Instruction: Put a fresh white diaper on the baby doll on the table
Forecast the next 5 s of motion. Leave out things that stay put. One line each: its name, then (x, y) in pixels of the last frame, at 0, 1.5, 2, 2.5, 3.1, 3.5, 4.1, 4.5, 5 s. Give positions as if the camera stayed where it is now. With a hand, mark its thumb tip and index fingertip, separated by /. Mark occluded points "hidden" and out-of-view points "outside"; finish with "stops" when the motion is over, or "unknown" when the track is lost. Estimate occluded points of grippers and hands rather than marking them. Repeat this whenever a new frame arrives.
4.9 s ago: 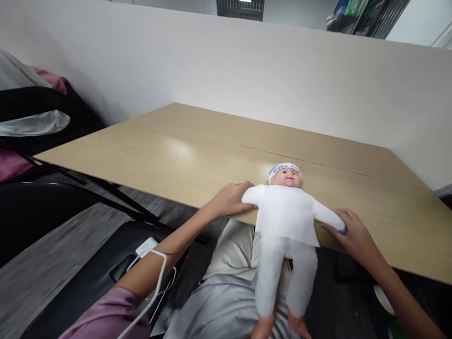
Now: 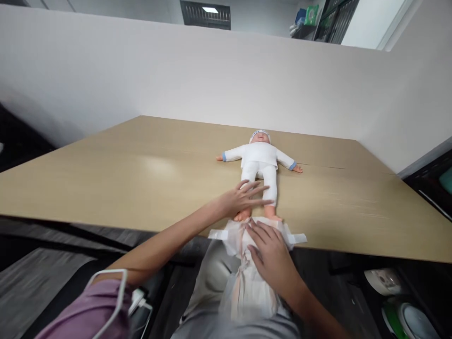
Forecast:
baby doll in white outfit: (260, 164) (256, 150) (256, 152) (256, 157) stops
white diaper with yellow print: (254, 264) hidden hidden (254, 189) (254, 189) (252, 189) (258, 171) (258, 165) (256, 173)
left hand: (238, 210)/(269, 202) (272, 157)/(279, 143) (272, 167)/(278, 155) (251, 187)/(260, 175) (225, 198)/(242, 193) (236, 196)/(244, 191) (250, 160)/(248, 164) (253, 146)/(254, 154) (243, 144)/(242, 146)

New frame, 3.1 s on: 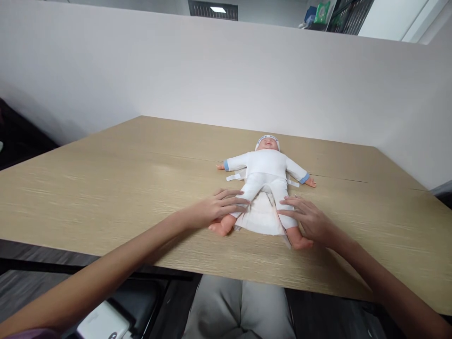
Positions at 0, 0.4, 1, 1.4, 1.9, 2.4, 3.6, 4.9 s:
white diaper with yellow print: (263, 209) (262, 211) (269, 188) (268, 177) (265, 186) (264, 191) (263, 190) (260, 187)
left hand: (228, 218)/(248, 212) (241, 218)/(251, 211) (259, 173)/(256, 177) (263, 155)/(262, 163) (251, 152)/(250, 154) (289, 185)/(284, 174) (286, 187)/(283, 171) (237, 185)/(229, 186)
right hand: (295, 215)/(279, 214) (276, 232)/(274, 211) (290, 184)/(284, 183) (281, 160)/(277, 167) (296, 185)/(300, 187) (294, 193)/(302, 196) (274, 168)/(281, 175) (252, 169)/(259, 168)

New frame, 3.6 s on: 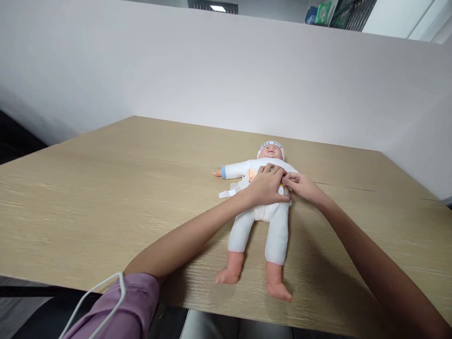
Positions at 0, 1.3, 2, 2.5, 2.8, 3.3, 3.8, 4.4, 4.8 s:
left hand: (290, 198)/(286, 180) (235, 194)/(226, 195) (259, 163)/(256, 177) (250, 175)/(247, 175) (251, 223)/(252, 223) (265, 216)/(252, 215) (262, 217)/(257, 215) (263, 217)/(254, 215) (261, 213)/(246, 200)
right hand: (276, 178)/(284, 185) (252, 178)/(259, 177) (253, 176)/(262, 182) (267, 173)/(271, 173) (262, 235)/(267, 227) (271, 222)/(275, 227) (269, 226)/(269, 220) (268, 224)/(272, 217) (277, 215)/(284, 212)

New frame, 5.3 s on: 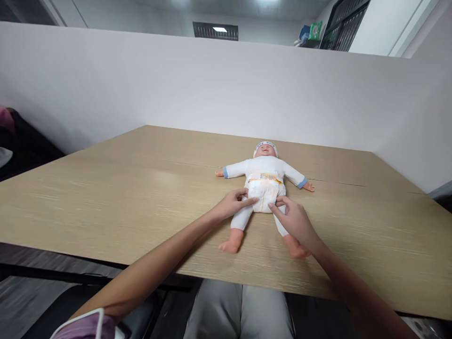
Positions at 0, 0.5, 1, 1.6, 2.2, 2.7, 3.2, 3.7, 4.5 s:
baby doll in white outfit: (265, 181) (265, 181) (265, 181) (265, 181) (265, 181) (264, 182) (265, 187) (312, 263) outside
white diaper with yellow print: (263, 193) (264, 193) (264, 194) (265, 194) (264, 194) (264, 192) (265, 198) (333, 299) outside
left hand: (259, 199)/(253, 203) (260, 199)/(254, 204) (259, 198)/(258, 202) (259, 198)/(258, 201) (258, 196)/(253, 204) (243, 182)/(241, 176) (245, 176)/(239, 172) (247, 255)/(239, 238) outside
right hand: (269, 203)/(272, 205) (269, 204)/(272, 210) (269, 203)/(273, 209) (268, 203)/(270, 208) (273, 203)/(273, 207) (296, 185)/(296, 175) (288, 182)/(290, 176) (321, 213)/(313, 198) (285, 338)/(276, 316)

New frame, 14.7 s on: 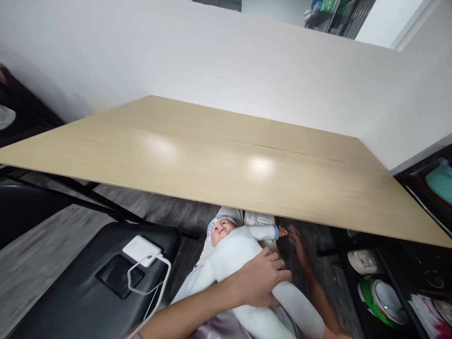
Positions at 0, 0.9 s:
baby doll in white outfit: (249, 271) (258, 296)
left hand: (283, 307)/(289, 284) (225, 302)/(225, 291)
right hand: (286, 230)/(281, 224) (275, 246)/(267, 227)

